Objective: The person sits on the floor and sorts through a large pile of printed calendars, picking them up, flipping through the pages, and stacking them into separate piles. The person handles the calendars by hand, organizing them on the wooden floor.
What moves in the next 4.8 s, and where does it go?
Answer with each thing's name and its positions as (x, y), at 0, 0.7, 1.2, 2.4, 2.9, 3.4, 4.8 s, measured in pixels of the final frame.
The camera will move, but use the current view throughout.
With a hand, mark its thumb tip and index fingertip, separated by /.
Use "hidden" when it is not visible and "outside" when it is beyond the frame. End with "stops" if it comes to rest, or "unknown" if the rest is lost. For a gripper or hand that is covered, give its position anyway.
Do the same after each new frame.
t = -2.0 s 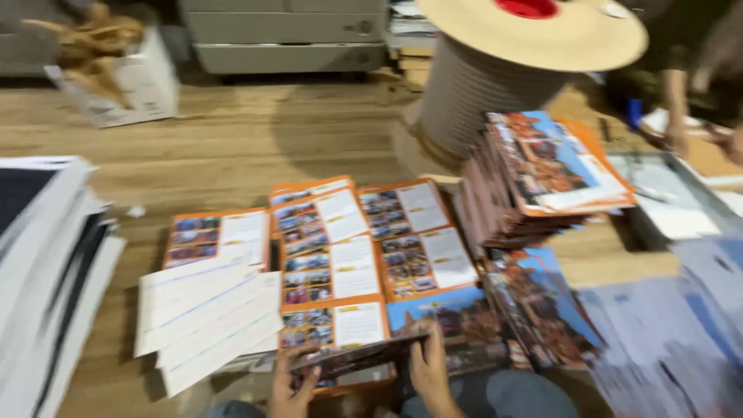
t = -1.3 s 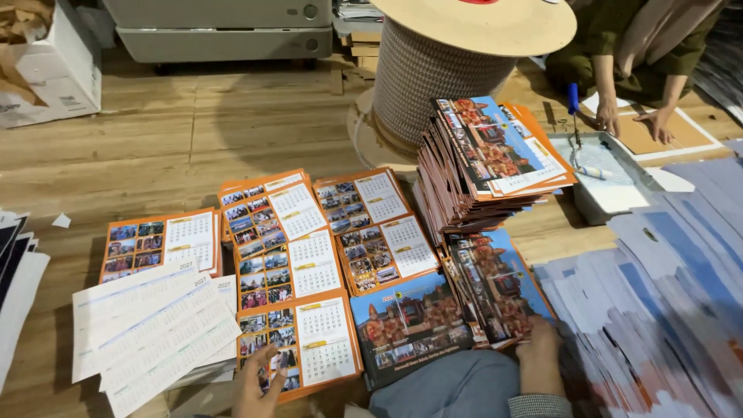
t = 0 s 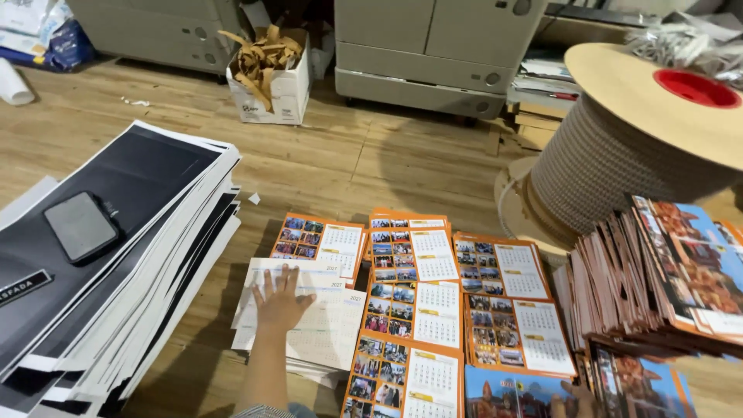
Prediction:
calendar set with blue cover: (522, 397) (522, 397) (527, 409) (531, 317) (566, 305) (580, 286) (434, 359)
left hand: (313, 293)/(295, 266) (357, 329)/(355, 340) outside (480, 351)/(472, 348) (526, 286)/(517, 277) (454, 279)/(469, 275) outside/(389, 397)
right hand: (550, 400)/(555, 386) (547, 383)/(548, 373) (557, 378)/(554, 369) (512, 351)/(509, 338) (534, 341)/(531, 319) (568, 327)/(566, 339) (450, 398)/(422, 374)

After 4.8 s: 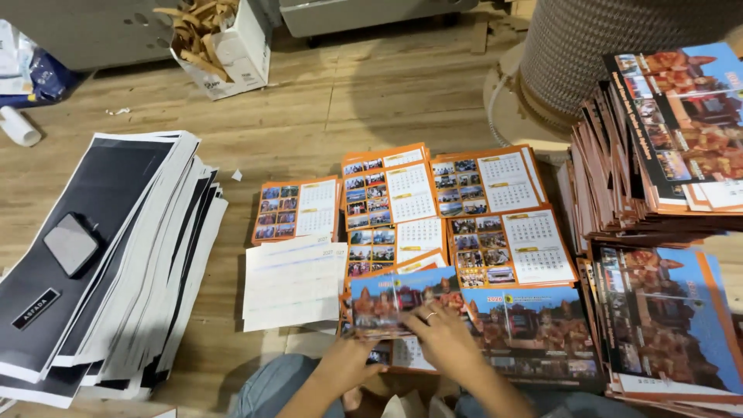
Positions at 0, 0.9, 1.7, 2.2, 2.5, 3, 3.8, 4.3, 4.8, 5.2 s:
calendar set with blue cover: (404, 300) (408, 295) (522, 209) (534, 205) (528, 208) (423, 275) (429, 264) (431, 244) (422, 285) (425, 286)
left hand: (385, 370)/(380, 338) (347, 278)/(347, 269) (402, 273)/(402, 240) (397, 259)/(406, 238) (407, 274)/(416, 247) (391, 315)/(402, 304) (362, 224)/(376, 211) (395, 315)/(403, 308) (359, 243)/(359, 244) (323, 236)/(326, 237)
right hand: (432, 332)/(399, 314) (426, 331)/(406, 315) (529, 245)/(535, 255) (535, 241)/(542, 251) (532, 245)/(531, 253) (440, 309)/(426, 290) (451, 292)/(443, 280) (472, 315)/(452, 272) (437, 324)/(419, 298) (436, 331)/(419, 298)

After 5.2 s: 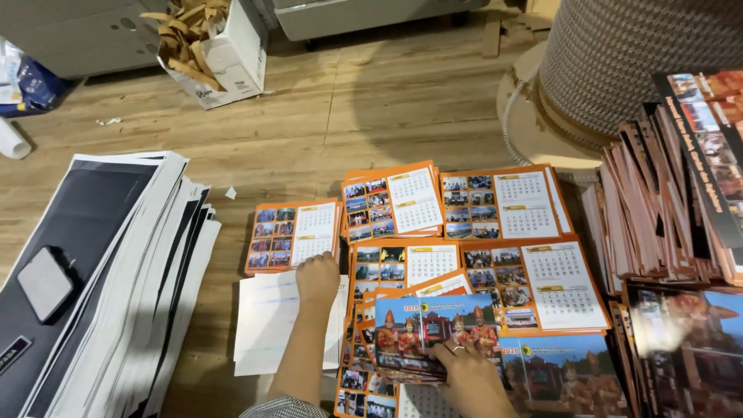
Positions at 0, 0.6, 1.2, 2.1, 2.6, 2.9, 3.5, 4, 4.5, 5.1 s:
calendar set with blue cover: (434, 334) (467, 278) (426, 357) (427, 363) (431, 361) (442, 333) (399, 372) (394, 394) (423, 407) (413, 390)
white year-overview sheet: (276, 322) (276, 322) (276, 322) (276, 322) (286, 322) (333, 376) hidden hidden hidden hidden
orange calendar page: (293, 237) (353, 326) hidden hidden hidden hidden hidden hidden hidden hidden
left hand: (321, 269)/(325, 270) (388, 357)/(386, 365) (374, 406)/(340, 393) (334, 382)/(342, 385) (291, 370)/(302, 360) outside (315, 376)/(311, 382) (346, 402)/(324, 366) outside/(308, 387) (369, 408)/(343, 373)
right hand: (447, 388)/(427, 349) (485, 339)/(488, 313) (448, 409)/(415, 381) (442, 414)/(415, 387) (440, 410)/(416, 389) (447, 385)/(460, 369) outside/(397, 401) outside/(404, 397) outside/(524, 385) (448, 414)/(461, 398)

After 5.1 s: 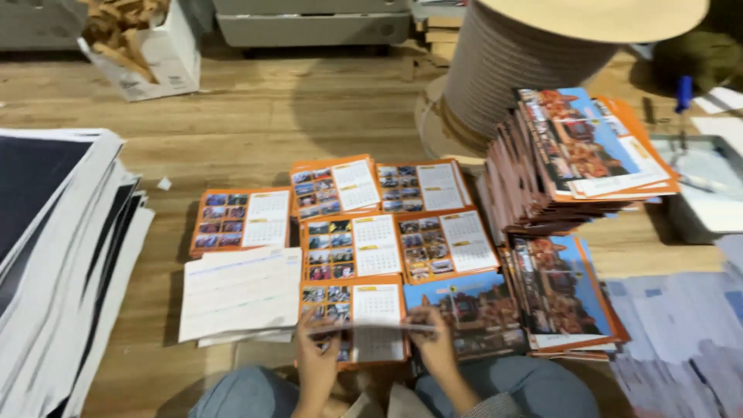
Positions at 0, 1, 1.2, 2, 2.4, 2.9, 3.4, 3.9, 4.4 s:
calendar set with blue cover: (369, 330) (565, 284) stops
calendar set with blue cover: (464, 316) (464, 316) (464, 316) (471, 309) (455, 225) (452, 237) (461, 240) (459, 242) (466, 243)
left hand: (338, 337)/(315, 310) (371, 347)/(368, 325) (409, 353)/(429, 336) (468, 306)/(466, 302) (425, 275)/(425, 250) (417, 284)/(422, 284) (436, 264)/(438, 263) (402, 203)/(406, 186) (399, 217)/(398, 207)
right hand: (403, 327)/(411, 315) (574, 324)/(588, 320) (578, 311)/(611, 320) (495, 314)/(482, 302) (476, 263)/(462, 241) (456, 263)/(450, 255) (460, 262)/(458, 259) (458, 261)/(459, 246) (467, 260)/(464, 247)

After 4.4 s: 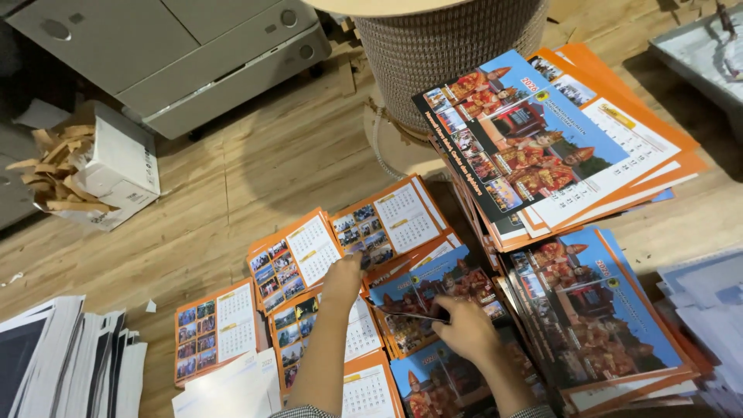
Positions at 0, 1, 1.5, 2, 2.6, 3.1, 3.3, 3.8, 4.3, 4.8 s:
calendar set with blue cover: (435, 300) (432, 260) (357, 337) (351, 410) (345, 410) (420, 301) (429, 281) (335, 359) (357, 318) (379, 315)
orange calendar page: (308, 334) (308, 334) (308, 334) (308, 334) (308, 334) (308, 334) (317, 344) (299, 318) (317, 331) (315, 344)
left hand: (363, 276)/(358, 265) (394, 305)/(399, 301) outside/(348, 417) outside outside (308, 380)/(302, 358) (316, 396)/(306, 362) (322, 411)/(329, 399) (302, 391)/(309, 367) (293, 385)/(310, 372)
right hand: (436, 330)/(433, 306) (446, 315)/(436, 296) (402, 385)/(367, 366) outside outside (417, 338)/(445, 370) (421, 326)/(450, 365) (385, 384)/(341, 362) (390, 354)/(377, 329) (386, 342)/(390, 326)

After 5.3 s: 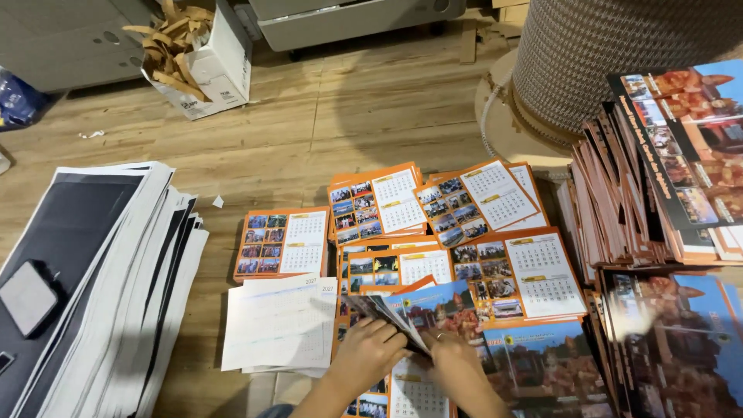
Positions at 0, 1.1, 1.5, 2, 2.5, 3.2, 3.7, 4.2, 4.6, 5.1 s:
calendar set with blue cover: (418, 313) (419, 321) (469, 283) (393, 361) (397, 359) (399, 351) (441, 305) (404, 327) (392, 371) (395, 372)
orange calendar page: (282, 244) (282, 244) (282, 244) (282, 244) (276, 246) (279, 242) (297, 250) (381, 364) hidden hidden
orange calendar page: (376, 204) (374, 203) (299, 196) hidden hidden hidden hidden hidden hidden hidden
left hand: (409, 352)/(399, 348) (348, 234)/(358, 228) (294, 237)/(293, 236) (367, 395)/(368, 396) (304, 287)/(287, 277) (314, 261)/(317, 258) (286, 288)/(280, 275) (322, 386)/(308, 363) (301, 380)/(306, 373) (292, 360)/(301, 354)
right hand: (423, 360)/(420, 346) (459, 362)/(418, 341) (471, 314)/(474, 322) (393, 403)/(383, 365) (372, 413)/(387, 372) (372, 405)/(391, 367) (457, 349)/(464, 358) (435, 380)/(433, 358) (398, 410)/(381, 380) outside/(379, 387)

